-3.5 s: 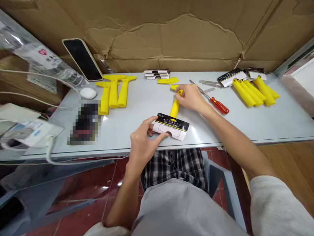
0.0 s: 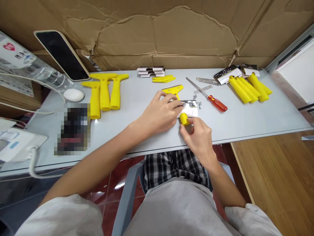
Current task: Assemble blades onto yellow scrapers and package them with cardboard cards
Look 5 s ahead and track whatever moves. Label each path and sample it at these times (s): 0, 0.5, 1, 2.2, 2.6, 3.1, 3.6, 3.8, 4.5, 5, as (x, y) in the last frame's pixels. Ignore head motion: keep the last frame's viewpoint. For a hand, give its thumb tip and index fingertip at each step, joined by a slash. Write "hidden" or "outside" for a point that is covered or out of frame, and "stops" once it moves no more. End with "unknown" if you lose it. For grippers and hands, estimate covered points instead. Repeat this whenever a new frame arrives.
black and white cardboard card: (187, 109) (188, 108) (179, 101) (176, 97) (175, 94) (175, 95) (173, 96) stops
left hand: (175, 115)/(183, 115) (180, 114)/(188, 114) (174, 108)/(181, 104) (170, 103)/(176, 100) (169, 101)/(174, 96) (168, 101)/(174, 96) (167, 109)/(171, 94) (164, 121)/(164, 107) (171, 127)/(166, 111) (171, 126)/(165, 112)
right hand: (184, 124)/(187, 122) (187, 125)/(188, 123) (188, 127)/(189, 125) (179, 124)/(180, 116) (180, 127)/(182, 119) (181, 127)/(182, 118) (189, 120)/(188, 112) (188, 118)/(183, 106) (184, 120)/(183, 106) (184, 120)/(183, 106)

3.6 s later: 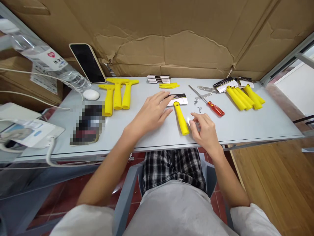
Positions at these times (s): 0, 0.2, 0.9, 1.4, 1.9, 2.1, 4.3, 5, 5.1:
black and white cardboard card: (177, 100) (175, 99) (175, 99) (175, 99) (175, 99) (175, 99) (238, 81) (240, 81) (240, 81)
yellow scraper: (180, 115) (180, 115) (180, 115) (180, 115) (180, 115) (180, 115) (243, 86) (246, 93) (246, 93)
left hand: (171, 110)/(175, 98) (167, 121)/(168, 109) (173, 127)/(170, 114) (173, 127)/(168, 114) (170, 126)/(168, 114) (170, 126)/(169, 113) (161, 124)/(162, 116) (158, 96)/(158, 94) (157, 96)/(156, 94)
right hand: (190, 121)/(189, 114) (189, 120)/(185, 110) (185, 122)/(184, 110) (185, 121)/(184, 110) (186, 118)/(183, 113) (183, 108)/(183, 110) (239, 87)/(243, 79) (151, 140)/(148, 135) (143, 144)/(134, 138)

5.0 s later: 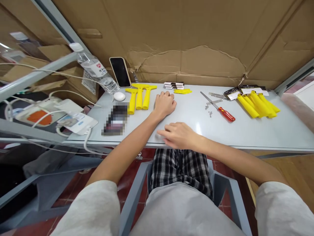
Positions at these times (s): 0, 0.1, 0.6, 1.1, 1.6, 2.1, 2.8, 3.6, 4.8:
yellow scraper: (147, 97) (147, 97) (146, 96) (157, 99) (177, 107) (180, 107) (188, 113) (186, 117) (186, 117)
red-handled screwdriver: (219, 109) (219, 109) (219, 109) (219, 109) (219, 109) (219, 109) (219, 109) (224, 102) (226, 114)
left hand: (173, 100)/(172, 99) (171, 100)/(171, 99) (163, 99)/(161, 97) (170, 103)/(170, 102) (185, 116)/(184, 112) (186, 119)/(188, 115) (182, 104)/(183, 99) (175, 107)/(179, 105) (175, 106)/(179, 102)
right hand: (165, 137)/(162, 133) (158, 140)/(150, 135) (152, 137)/(143, 128) (157, 142)/(146, 136) (174, 154)/(164, 145) (197, 131)/(188, 124) (216, 92)/(213, 91) (223, 106)/(223, 105) (218, 102)/(215, 102)

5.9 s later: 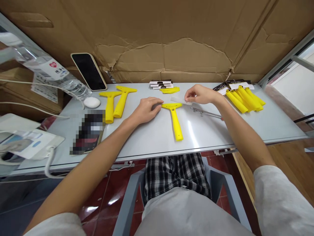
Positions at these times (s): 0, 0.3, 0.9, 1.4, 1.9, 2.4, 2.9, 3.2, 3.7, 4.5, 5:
yellow scraper: (176, 121) (176, 121) (176, 121) (176, 121) (176, 121) (176, 121) (176, 124) (174, 125) (173, 126) (170, 125) (167, 125)
metal scraper blade: (180, 101) (173, 104) (169, 104) (166, 97) (170, 97) (168, 100) (169, 106) stops
left hand: (161, 106)/(166, 104) (162, 109)/(165, 105) (164, 105)/(164, 102) (166, 103)/(165, 100) (168, 102)/(166, 102) (164, 106)/(161, 101) (166, 111)/(164, 106) (167, 110)/(165, 106) (163, 106)/(166, 104) stops
right hand: (187, 100)/(186, 102) (181, 104)/(178, 105) (174, 101)/(176, 103) (163, 100)/(167, 102) (160, 99)/(163, 99) (174, 98)/(177, 97) (179, 104)/(176, 104) (179, 109)/(176, 106) (178, 105)/(178, 104) (180, 109)/(178, 107) (178, 111)/(177, 109)

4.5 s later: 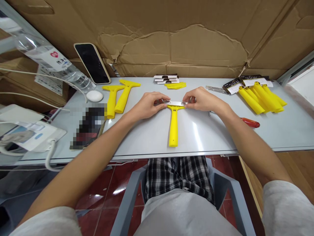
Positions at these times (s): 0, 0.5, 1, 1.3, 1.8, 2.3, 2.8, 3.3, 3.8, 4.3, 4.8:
red-handled screwdriver: (242, 119) (242, 119) (242, 119) (242, 119) (242, 119) (242, 119) (242, 119) (226, 113) (222, 105) (229, 109) (235, 113)
left hand: (169, 105)/(170, 102) (168, 104)/(170, 104) (169, 105)/(169, 103) (168, 104)/(169, 104) (167, 104)/(168, 103) (167, 104)/(169, 103) (163, 102)/(165, 98) (157, 96)/(160, 94) (158, 98)/(161, 97) (158, 99)/(162, 98) (158, 94)/(161, 90)
right hand: (185, 107)/(183, 104) (183, 109)/(182, 106) (184, 107)/(179, 105) (185, 104)/(180, 104) (184, 105)/(178, 103) (185, 103)/(179, 100) (195, 101)/(192, 92) (219, 110)/(215, 108) (220, 104)/(215, 101) (209, 98)/(206, 97) (196, 103)/(193, 95)

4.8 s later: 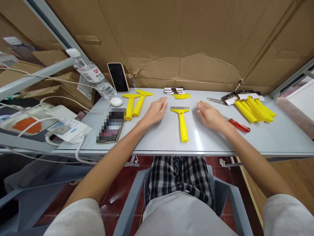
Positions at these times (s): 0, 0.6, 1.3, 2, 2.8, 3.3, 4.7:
yellow plastic clamp plate: hidden (182, 96) (181, 96) (182, 92) (182, 103) (180, 107) (180, 109)
left hand: (167, 103)/(169, 99) (173, 99)/(175, 97) (172, 95)/(174, 96) (180, 97)/(177, 100) (178, 103)/(176, 100) (173, 107)/(174, 105) (172, 109)/(174, 108)
right hand: (198, 111)/(195, 105) (191, 122)/(187, 116) (191, 122)/(187, 117) (182, 92)/(185, 90) (183, 107)/(185, 102) (184, 109)/(183, 106) (186, 109)/(184, 108)

